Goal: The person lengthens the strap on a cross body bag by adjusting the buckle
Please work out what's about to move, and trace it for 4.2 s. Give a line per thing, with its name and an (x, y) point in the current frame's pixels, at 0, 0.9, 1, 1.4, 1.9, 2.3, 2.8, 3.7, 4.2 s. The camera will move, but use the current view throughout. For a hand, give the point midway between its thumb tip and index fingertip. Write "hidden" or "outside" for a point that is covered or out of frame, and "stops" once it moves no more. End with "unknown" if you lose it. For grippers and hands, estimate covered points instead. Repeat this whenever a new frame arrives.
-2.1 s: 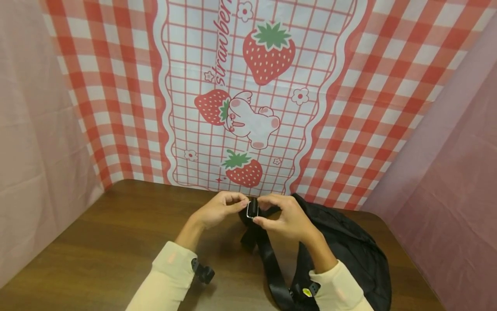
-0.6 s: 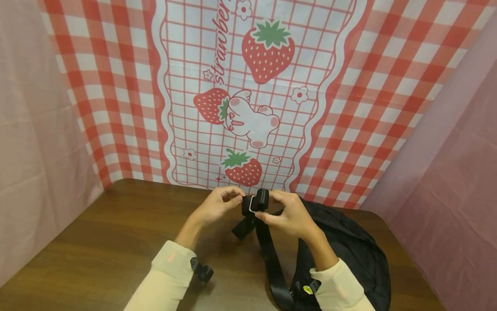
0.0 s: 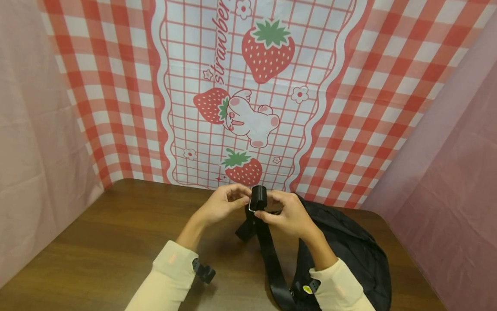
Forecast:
black crossbody bag strap with metal buckle: (257, 203) (259, 198) (259, 198) (257, 199) (246, 193) (240, 190) (235, 188) (240, 193) (253, 201)
left hand: (255, 197) (259, 195) (258, 194) (257, 195) (248, 189) (240, 186) (236, 185) (244, 191) (257, 199)
right hand: (260, 206) (266, 197) (266, 198) (267, 205) (268, 207) (271, 209) (276, 212) (273, 204) (267, 202)

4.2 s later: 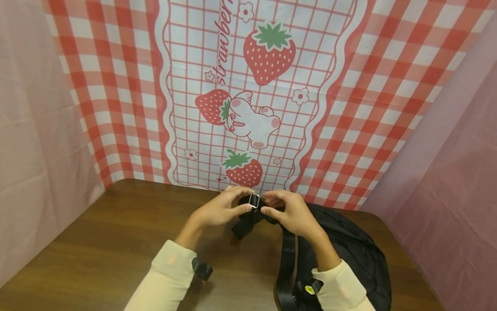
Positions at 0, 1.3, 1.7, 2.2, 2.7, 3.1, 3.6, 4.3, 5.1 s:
right hand: (267, 202) (265, 206) (262, 213) (264, 210) (262, 212) (265, 208) stops

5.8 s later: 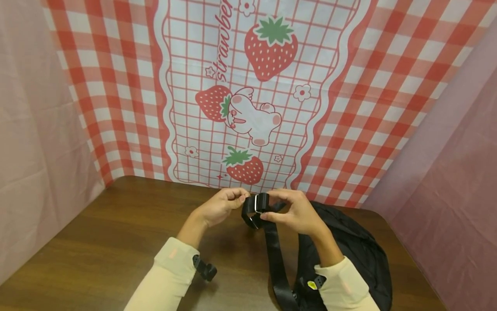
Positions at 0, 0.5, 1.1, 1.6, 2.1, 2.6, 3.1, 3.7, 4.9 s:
black crossbody bag strap with metal buckle: (260, 203) (260, 203) (260, 205) (261, 200) (261, 200) (257, 193) (252, 188) (245, 185) (257, 193)
left hand: (253, 199) (259, 199) (259, 200) (261, 198) (264, 200) (259, 192) (256, 189) (249, 184) (260, 193)
right hand: (265, 207) (265, 207) (264, 209) (267, 201) (267, 201) (268, 205) (274, 205) (289, 211) (274, 197)

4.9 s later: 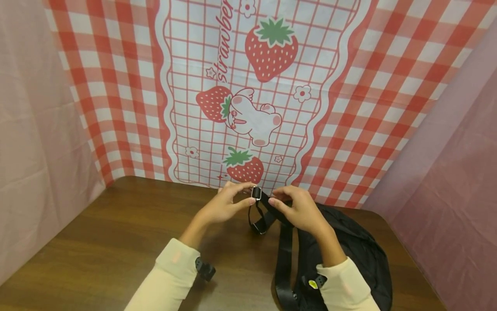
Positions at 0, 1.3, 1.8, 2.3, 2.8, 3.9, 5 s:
black crossbody bag strap with metal buckle: (257, 194) (264, 200) (268, 194) (270, 192) (269, 193) (268, 192) (271, 189)
left hand: (261, 193) (262, 206) (263, 207) (258, 195) (260, 194) (266, 197) (268, 196)

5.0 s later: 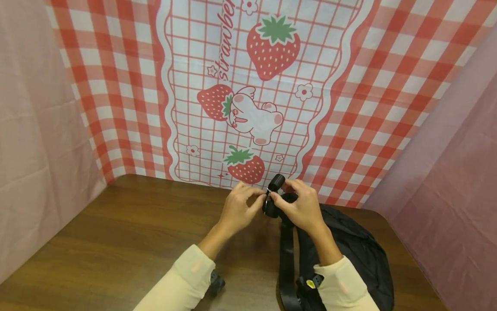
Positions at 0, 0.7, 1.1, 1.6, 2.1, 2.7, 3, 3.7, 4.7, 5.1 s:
black crossbody bag strap with metal buckle: (273, 188) (273, 188) (273, 187) (271, 187) (270, 186) (264, 182) (263, 182) (240, 171) (231, 170) (232, 170)
left hand: (269, 195) (270, 198) (269, 190) (270, 192) (270, 191) (263, 185) (261, 184) (239, 174) (231, 172) (230, 172)
right hand: (280, 190) (280, 190) (280, 193) (277, 193) (276, 193) (277, 194) (280, 196) (279, 202) (279, 206) (280, 209)

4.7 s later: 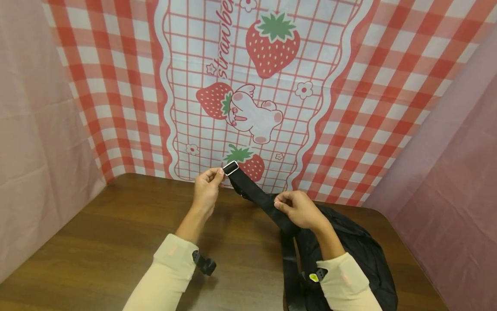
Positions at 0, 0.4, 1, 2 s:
black crossbody bag strap with metal buckle: (231, 168) (231, 169) (209, 174) hidden
left hand: (230, 171) (229, 171) (207, 175) unknown
right hand: (279, 205) (279, 208) (279, 212) (292, 219)

